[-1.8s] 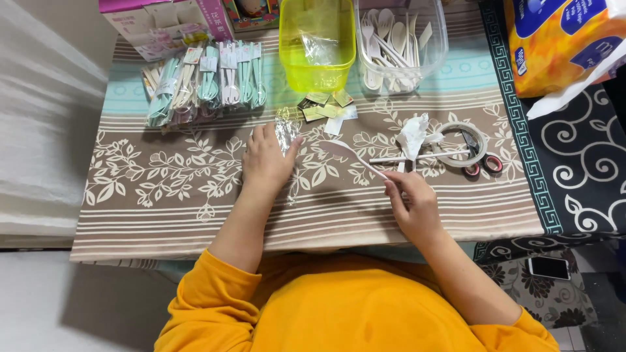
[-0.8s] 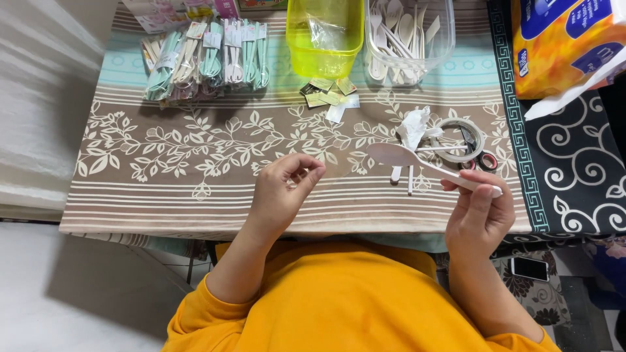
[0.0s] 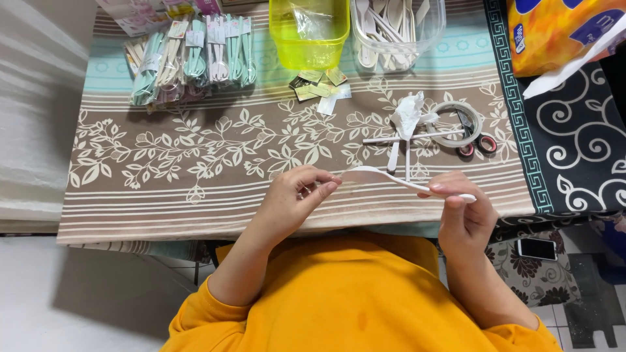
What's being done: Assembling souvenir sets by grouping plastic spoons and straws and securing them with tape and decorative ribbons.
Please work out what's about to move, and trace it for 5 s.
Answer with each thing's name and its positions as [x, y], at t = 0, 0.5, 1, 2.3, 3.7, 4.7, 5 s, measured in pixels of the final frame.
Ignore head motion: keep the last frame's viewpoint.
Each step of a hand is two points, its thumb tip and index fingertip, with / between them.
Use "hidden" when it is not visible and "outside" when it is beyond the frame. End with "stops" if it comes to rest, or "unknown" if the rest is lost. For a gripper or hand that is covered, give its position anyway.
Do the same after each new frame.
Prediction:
pale pink plastic spoon: [403, 182] [387, 183] [372, 132] [328, 136] [297, 126] [305, 138] [296, 136]
clear plastic sleeve: [337, 180] [345, 189] [347, 147] [337, 127] [318, 107] [326, 115] [316, 123]
crumpled white tissue: [409, 114] [409, 114] [409, 114] [409, 114] [405, 113] [416, 71] [425, 60]
left hand: [337, 182]/[340, 179] [345, 188]/[347, 180] [359, 134]/[366, 125] [317, 157]/[326, 137] [307, 124]/[304, 121] [323, 151]/[321, 134] [379, 142]/[385, 118]
right hand: [458, 199]/[432, 194] [436, 170]/[413, 174] [401, 105]/[423, 92] [356, 95]/[363, 99] [423, 139]/[408, 118] [419, 82]/[420, 72] [429, 70]/[428, 61]

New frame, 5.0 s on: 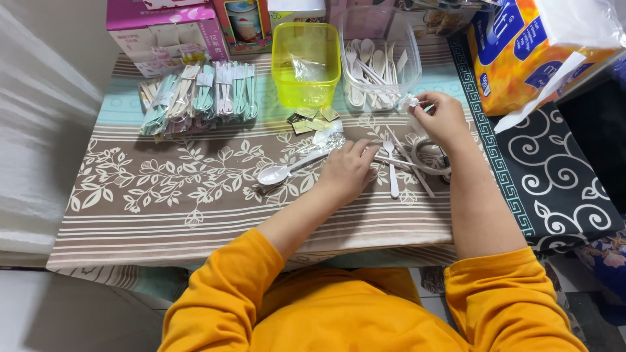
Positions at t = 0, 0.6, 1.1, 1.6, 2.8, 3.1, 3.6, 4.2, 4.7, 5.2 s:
pale pink plastic spoon: [296, 164] [296, 164] [296, 164] [296, 164] [296, 164] [296, 164] [296, 164] [296, 164] [296, 164] [265, 173]
clear plastic sleeve: [311, 156] [311, 156] [311, 156] [311, 156] [311, 156] [311, 156] [311, 156] [311, 156] [311, 156] [323, 142]
pale pink plastic fork: [391, 166] [391, 166] [391, 166] [383, 161] [379, 152] [371, 140] [379, 125] [356, 126] [325, 109] [384, 99]
crumpled white tissue: [408, 102] [411, 114] [394, 131] [388, 119] [388, 125] [412, 124] [376, 111] [366, 146] [387, 135] [392, 139]
pale pink plastic chopstick: [399, 162] [393, 134] [412, 140] stops
left hand: [372, 171]/[376, 149] [375, 156]/[372, 153] [394, 182]/[397, 170] [380, 161]/[379, 149] [377, 160]/[379, 153] [372, 149]/[374, 143] [371, 147]/[369, 155] [353, 126]/[350, 125] [311, 105]/[309, 107] [327, 158]/[310, 130]
right hand: [412, 109]/[411, 102] [407, 123]/[412, 113] [391, 139]/[395, 129] [374, 126]/[378, 123] [374, 127]/[393, 140] [431, 95]/[413, 125] [384, 116]/[386, 117] [364, 137]/[365, 153] [383, 123]/[391, 114] [410, 102]/[406, 108]

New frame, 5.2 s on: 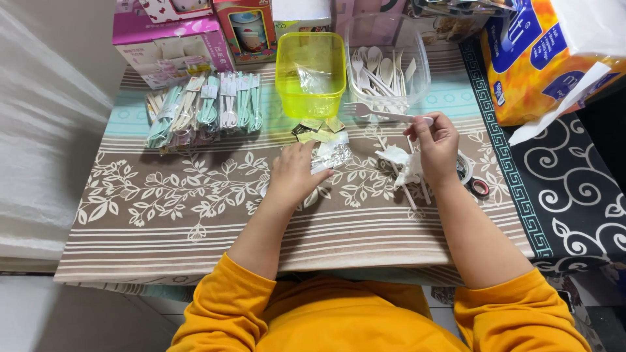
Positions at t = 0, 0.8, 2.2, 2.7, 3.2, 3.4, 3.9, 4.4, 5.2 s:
pale pink plastic spoon: [266, 189] [283, 182] [281, 186] [282, 184] [269, 180] [274, 175] [282, 172] stops
clear plastic sleeve: [326, 159] [342, 157] [337, 159] [348, 158] [332, 150] [336, 155] [310, 159] stops
pale pink plastic fork: [388, 115] [428, 124] [346, 150] [337, 158] [272, 176] [277, 170] [285, 169] stops
crumpled white tissue: [402, 162] [402, 162] [402, 162] [402, 162] [398, 161] [390, 164] [377, 153] [390, 131] [359, 162]
pale pink plastic chopstick: [401, 182] [401, 182] [401, 182] [401, 182] [401, 182] [406, 188] [383, 127] [386, 133] [368, 147]
left hand: [331, 173]/[313, 144] [340, 167]/[340, 151] [346, 164]/[347, 148] [350, 165]/[354, 149] [324, 163]/[324, 150] [339, 166]/[341, 150] [361, 175]/[362, 148] [366, 179]/[369, 164] [360, 181]/[355, 166]
right hand: [417, 116]/[413, 123] [448, 114]/[444, 123] [377, 142]/[377, 140] [359, 165]/[354, 154] [399, 147]/[404, 140] [390, 169]/[389, 156] [376, 147]/[373, 128] [402, 127]/[396, 112] [361, 155]/[361, 159]

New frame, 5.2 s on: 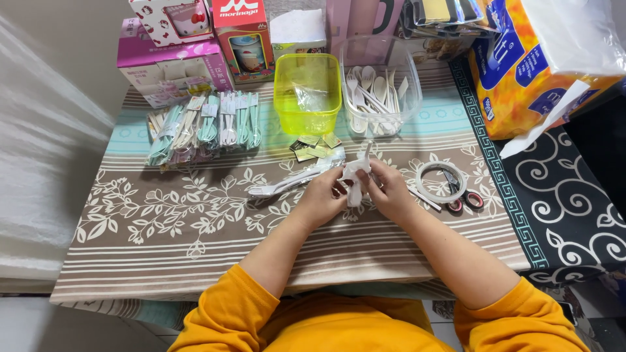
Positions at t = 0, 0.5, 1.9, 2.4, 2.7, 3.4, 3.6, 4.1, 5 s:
pale pink plastic spoon: [285, 186] [285, 186] [285, 186] [285, 186] [285, 186] [259, 196] [254, 196] [259, 195] [271, 196]
clear plastic sleeve: [306, 174] [306, 174] [306, 174] [306, 174] [306, 174] [323, 166] [319, 169] [321, 164] [327, 168]
pale pink plastic fork: [288, 182] [288, 182] [288, 182] [288, 182] [288, 182] [261, 196] [278, 187] [311, 171] [319, 173]
crumpled white tissue: [355, 177] [347, 182] [367, 168] [346, 200] [362, 172] [366, 176] stops
pale pink plastic chopstick: [363, 163] [348, 172] [372, 158] [323, 161] [313, 162] [356, 168] [381, 156] [397, 141] [380, 150]
left hand: [357, 195]/[352, 180] [341, 168]/[343, 160] [355, 191]/[353, 167] [326, 159]/[331, 154] [318, 153]/[320, 152] [328, 164]/[320, 158] [320, 177]/[304, 166] [317, 176]/[313, 164] [327, 178]/[324, 165]
right hand: [357, 170]/[357, 174] [352, 177]/[350, 176] [365, 166]/[362, 167] [348, 193]/[345, 186] [365, 164]/[373, 174] [390, 144]/[384, 152] [402, 137]/[398, 138] [444, 130]/[433, 132] [419, 133]/[411, 138]

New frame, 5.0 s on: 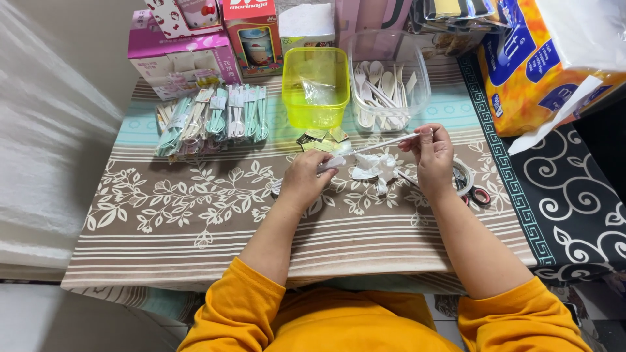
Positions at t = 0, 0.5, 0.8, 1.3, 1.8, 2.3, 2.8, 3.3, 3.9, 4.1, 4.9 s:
clear plastic sleeve: [334, 161] [334, 159] [334, 162] [336, 166] [337, 165] [347, 163] [350, 160] [330, 161] [303, 170] stops
pale pink plastic fork: [327, 165] [326, 163] [328, 164] [329, 170] hidden hidden hidden [272, 180] [286, 176] stops
crumpled white tissue: [375, 168] [375, 168] [375, 168] [375, 168] [375, 168] [375, 168] [375, 168] [375, 168] [375, 168] [372, 165] [389, 134]
pale pink plastic chopstick: [388, 143] [428, 132] [400, 141] [382, 146] [381, 148] [363, 156] [350, 157] [330, 163] [302, 172] stops
pale pink plastic chopstick: [409, 180] [409, 180] [409, 180] [409, 180] [409, 180] [405, 177] [403, 175] [401, 174] [389, 144] [369, 142] [379, 154]
left hand: [333, 172]/[331, 159] [334, 171]/[332, 156] [336, 173]/[333, 157] [345, 174]/[342, 151] [339, 168]/[342, 149] [347, 168]/[349, 151] [345, 166]/[346, 151] [325, 170]/[324, 156] [367, 188]/[368, 165] [357, 181]/[360, 171] [362, 189]/[365, 181]
right hand: [427, 128]/[419, 133] [480, 125]/[467, 126] [457, 123]/[445, 128] [431, 126]/[424, 129] [432, 125]/[422, 130] [382, 148]/[390, 143] [371, 159]/[371, 150] [402, 173]/[400, 172] [383, 152]/[384, 142] [373, 160]/[369, 148] [392, 150]/[390, 141]

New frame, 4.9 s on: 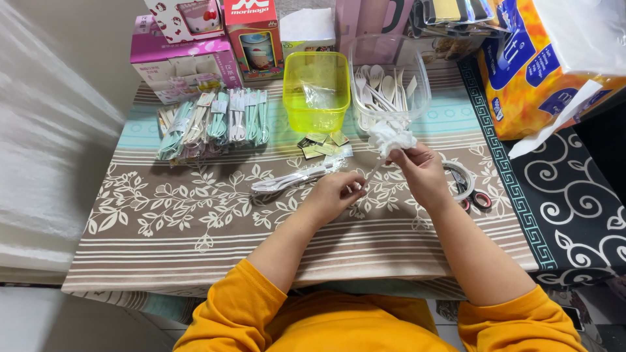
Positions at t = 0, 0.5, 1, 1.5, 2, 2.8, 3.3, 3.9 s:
crumpled white tissue: [390, 138] [365, 164] [351, 179] [379, 154] [396, 138] [367, 161] [353, 184] [393, 150]
pale pink plastic chopstick: [380, 159] [375, 157] [336, 153] [308, 137] [382, 157] [378, 155] [352, 165] [341, 180]
left hand: [363, 192]/[367, 184] [359, 177]/[343, 143] [336, 154]/[337, 150] [292, 140]/[287, 138] [360, 180]/[361, 171] [351, 165]/[346, 148] [360, 174]/[361, 166] [352, 166]/[352, 167]
right hand: [393, 153]/[392, 144] [376, 167]/[374, 162] [360, 178]/[355, 177] [387, 159]/[390, 158] [398, 142]/[394, 150] [373, 162]/[375, 165] [358, 182]/[360, 181] [390, 156]/[396, 143]

